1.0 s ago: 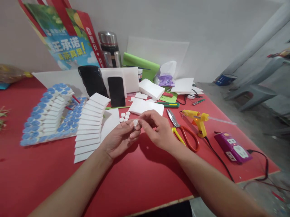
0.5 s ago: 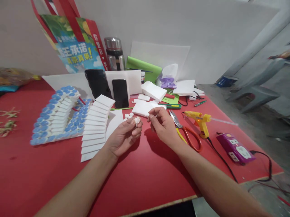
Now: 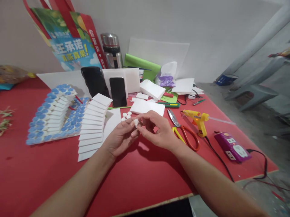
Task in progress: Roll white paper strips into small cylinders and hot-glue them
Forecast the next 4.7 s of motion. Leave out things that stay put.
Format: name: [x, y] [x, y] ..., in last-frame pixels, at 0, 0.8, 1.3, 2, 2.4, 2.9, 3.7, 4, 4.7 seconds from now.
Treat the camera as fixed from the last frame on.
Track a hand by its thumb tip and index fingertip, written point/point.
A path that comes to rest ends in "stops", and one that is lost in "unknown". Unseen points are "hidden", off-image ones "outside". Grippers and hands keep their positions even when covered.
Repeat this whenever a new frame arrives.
small white rolled paper strip: [136, 122] [139, 120] [140, 120] [140, 121] [139, 120] [141, 122] [132, 116] stops
yellow hot glue gun: [198, 119] [198, 119] [198, 119] [198, 119] [198, 119] [198, 118] [169, 114] [163, 116] [156, 122]
left hand: [138, 122]/[140, 124] [141, 121]/[141, 120] [141, 122]/[141, 117] [142, 123]/[143, 122] [141, 121]/[139, 120] [142, 123]/[142, 122] [133, 117]/[132, 116] [134, 115]/[131, 114] [135, 117]/[134, 116]
right hand: [140, 127]/[136, 120] [149, 120]/[145, 121] [145, 124]/[143, 125] [143, 119]/[146, 123] [153, 125]/[161, 132] [190, 127]/[203, 132] [161, 115]/[158, 123] [158, 121]/[158, 130] [150, 127]/[157, 138]

